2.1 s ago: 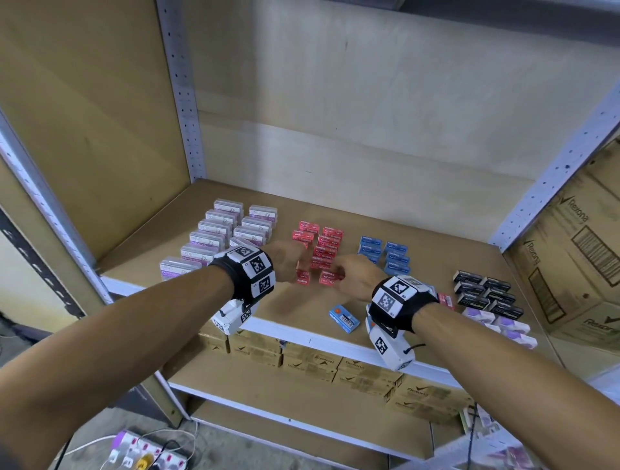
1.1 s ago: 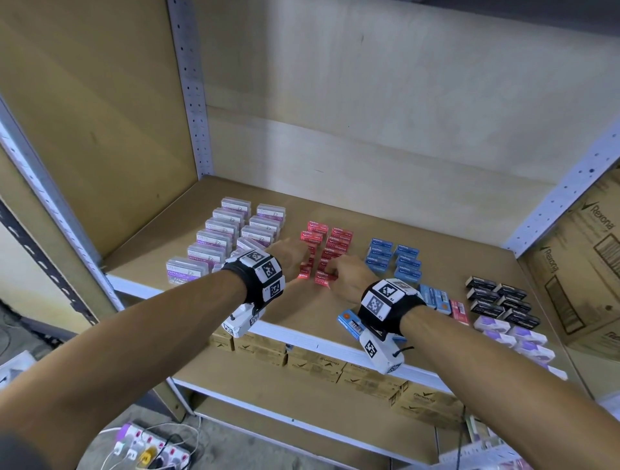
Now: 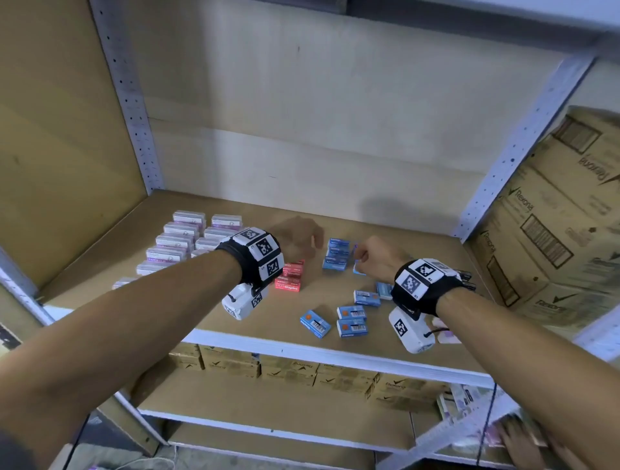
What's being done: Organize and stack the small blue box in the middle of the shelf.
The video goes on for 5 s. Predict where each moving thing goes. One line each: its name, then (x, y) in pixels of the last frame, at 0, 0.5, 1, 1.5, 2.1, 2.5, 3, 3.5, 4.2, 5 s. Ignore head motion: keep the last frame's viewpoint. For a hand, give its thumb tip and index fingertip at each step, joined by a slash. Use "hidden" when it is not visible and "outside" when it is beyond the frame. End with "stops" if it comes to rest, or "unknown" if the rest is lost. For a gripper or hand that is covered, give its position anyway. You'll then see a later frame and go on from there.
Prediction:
small blue box: (384, 290) (384, 290) (389, 289) (387, 291) (384, 288) (382, 287) (358, 278) (347, 275) stops
small blue box: (398, 291) (398, 291) (400, 289) (401, 292) (401, 284) (401, 284) (379, 278) (364, 279) stops
left hand: (311, 250)/(319, 249) (369, 277)/(372, 278) (387, 289)/(386, 285) (387, 296)/(390, 279) (377, 288)/(390, 277) (376, 291)/(385, 284) (348, 277)/(357, 278) (345, 269)/(344, 272) (350, 266)/(355, 264) (345, 318)/(351, 306)
right hand: (361, 266)/(360, 264) (404, 279)/(397, 273) (404, 304)/(395, 290) (401, 304)/(404, 296) (411, 285)/(400, 281) (409, 286)/(401, 282) (377, 280)/(382, 282) (366, 280)/(365, 279) (376, 278)/(374, 269) (365, 303)/(359, 297)

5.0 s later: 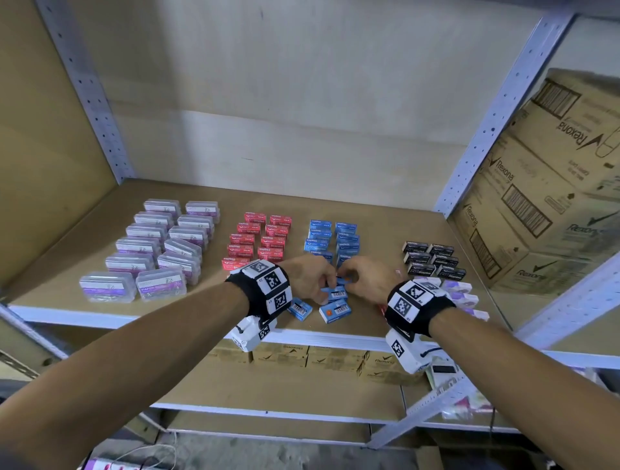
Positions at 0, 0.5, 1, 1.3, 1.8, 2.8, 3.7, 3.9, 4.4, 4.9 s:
small blue box: (339, 282) (343, 277) (345, 276) (345, 275) (352, 272) (346, 272) stops
small blue box: (334, 293) (333, 287) (331, 286) (332, 286) (322, 279) (320, 270) stops
small blue box: (299, 309) (299, 309) (299, 309) (299, 309) (299, 309) (299, 309) (299, 309) (299, 309) (306, 308) (305, 297)
small blue box: (335, 311) (335, 311) (335, 311) (335, 311) (335, 311) (335, 311) (335, 311) (335, 311) (332, 307) (333, 296)
left hand: (326, 299)/(333, 287) (320, 279)/(326, 281) (320, 275)/(332, 274) (322, 287)/(328, 279) (316, 276)/(317, 271) (312, 266)/(312, 268) (309, 272)/(316, 268) (298, 297)/(307, 290) (305, 309)/(308, 300) (307, 291)/(307, 295)
right hand: (346, 284)/(341, 278) (355, 272)/(344, 268) (355, 267)/(348, 264) (352, 277)/(352, 271) (357, 272)/(357, 269) (350, 272)/(346, 267) (345, 279)/(340, 272) (337, 304)/(332, 293) (334, 312)/(330, 305) (340, 291)/(336, 303)

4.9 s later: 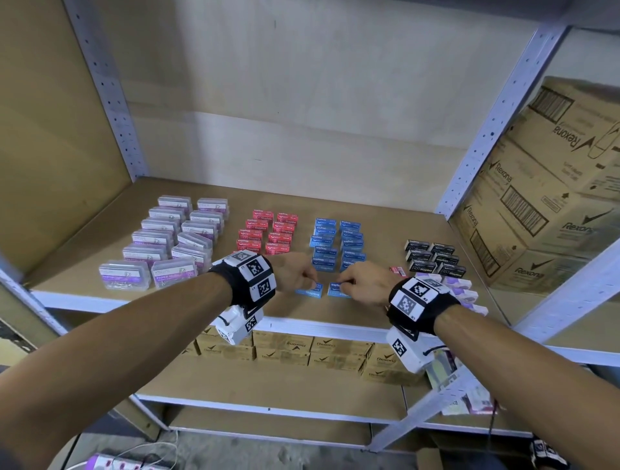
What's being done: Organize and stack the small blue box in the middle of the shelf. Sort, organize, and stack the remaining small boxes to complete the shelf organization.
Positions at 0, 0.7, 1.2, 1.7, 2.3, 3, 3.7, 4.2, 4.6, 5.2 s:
small blue box: (310, 290) (316, 284) (326, 276) (325, 277) (323, 276) stops
small blue box: (337, 290) (339, 287) (347, 278) stops
small red box: (388, 304) (388, 304) (388, 304) (388, 304) (388, 304) (395, 307) (385, 303) (382, 305) (381, 298) (374, 296)
left hand: (313, 283)/(312, 288) (311, 283)/(315, 277) (317, 275)/(323, 273) (319, 274)/(325, 270) (380, 275)/(381, 274) (405, 310)/(401, 289) (392, 313)/(394, 300) (382, 307)/(390, 300) (381, 295)/(388, 291) (369, 291)/(367, 297)
right hand: (344, 284)/(340, 296) (344, 286)/(339, 284) (353, 279)/(350, 276) (355, 278)/(352, 275) (403, 263)/(397, 256) (397, 277)/(390, 277) (390, 280)/(392, 274) (392, 283)/(386, 281) (393, 272)/(385, 279) (390, 273)/(384, 275)

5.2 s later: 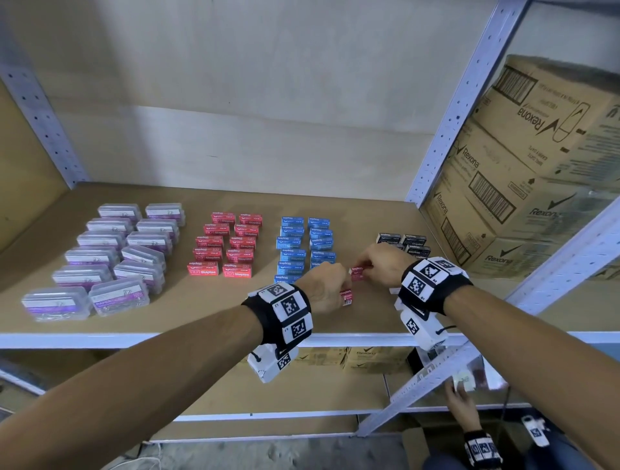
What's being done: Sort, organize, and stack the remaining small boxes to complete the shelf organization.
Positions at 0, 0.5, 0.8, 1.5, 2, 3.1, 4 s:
small red box: (346, 298) (311, 270) (258, 257) (210, 287) (210, 301) (209, 286) (202, 288)
small red box: (356, 273) (334, 251) (296, 250) (232, 288) (231, 291) (227, 285) (225, 289)
left hand: (339, 295)/(337, 301) (302, 264)/(315, 261) (251, 258)/(258, 256) (200, 288)/(210, 277) (194, 309)/(205, 296) (191, 279)/(206, 278) (148, 241)/(156, 233)
right hand: (361, 272)/(355, 274) (333, 252)/(341, 254) (294, 252)/(304, 252) (238, 290)/(236, 289) (233, 291)/(235, 290) (235, 285)/(232, 288) (175, 250)/(179, 258)

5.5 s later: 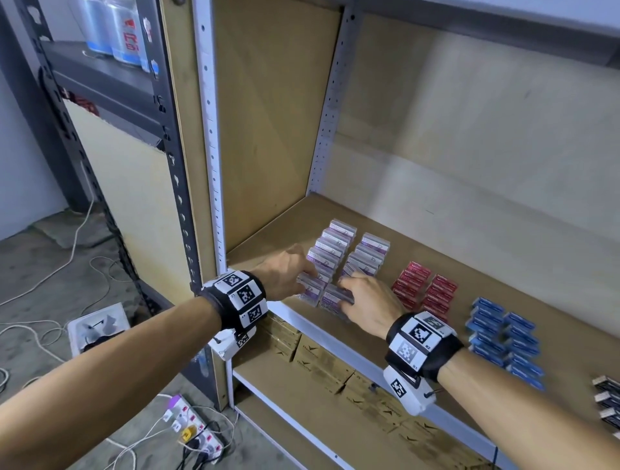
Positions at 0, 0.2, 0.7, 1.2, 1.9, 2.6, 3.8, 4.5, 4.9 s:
left hand: (309, 288)/(315, 274) (311, 290)/(316, 274) (311, 286)/(319, 272) (310, 288)/(317, 271) (320, 266)/(325, 265) (322, 269)/(326, 264) (327, 253)/(328, 247) (325, 256)/(330, 256) (322, 259)/(331, 261)
right hand: (337, 301)/(337, 289) (337, 301)/(337, 290) (336, 300)/(338, 288) (338, 299)/(340, 286) (358, 286)/(353, 281) (346, 284)/(346, 278) (355, 273)/(356, 265) (364, 274)/(352, 267) (362, 274)/(349, 268)

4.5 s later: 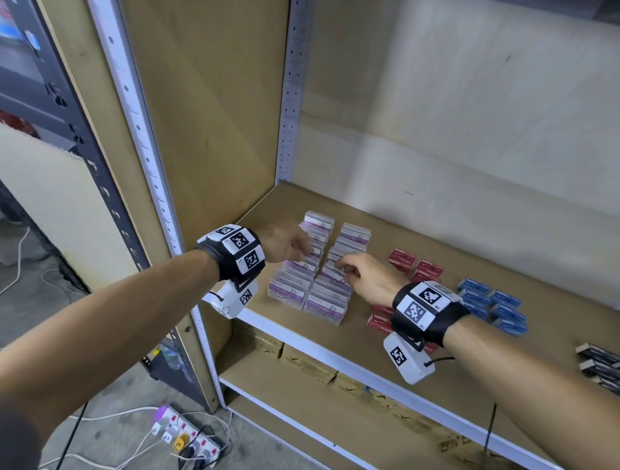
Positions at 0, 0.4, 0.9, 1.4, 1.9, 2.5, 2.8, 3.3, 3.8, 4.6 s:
clear box with purple label: (313, 246) (313, 246) (313, 246) (313, 246) (307, 249) (307, 252) (305, 257) (302, 262) stops
clear box with purple label: (341, 256) (341, 256) (341, 256) (338, 262) (339, 261) (340, 264) (339, 267) (336, 273) stops
left hand: (303, 257)/(308, 255) (300, 261)/(311, 262) (299, 259)/(309, 263) (305, 236)/(311, 236) (311, 240)/(313, 235) (300, 244)/(308, 243) (297, 246)/(309, 246) (304, 249)/(311, 254) (304, 250)/(311, 259) (306, 231)/(313, 235)
right hand: (348, 273)/(334, 266) (346, 274)/(330, 268) (345, 276)/(329, 270) (349, 260)/(340, 255) (351, 257)/(343, 248) (356, 266)/(343, 255) (354, 265)/(341, 258) (348, 264)/(334, 259) (346, 264)/(333, 260) (355, 250)/(346, 248)

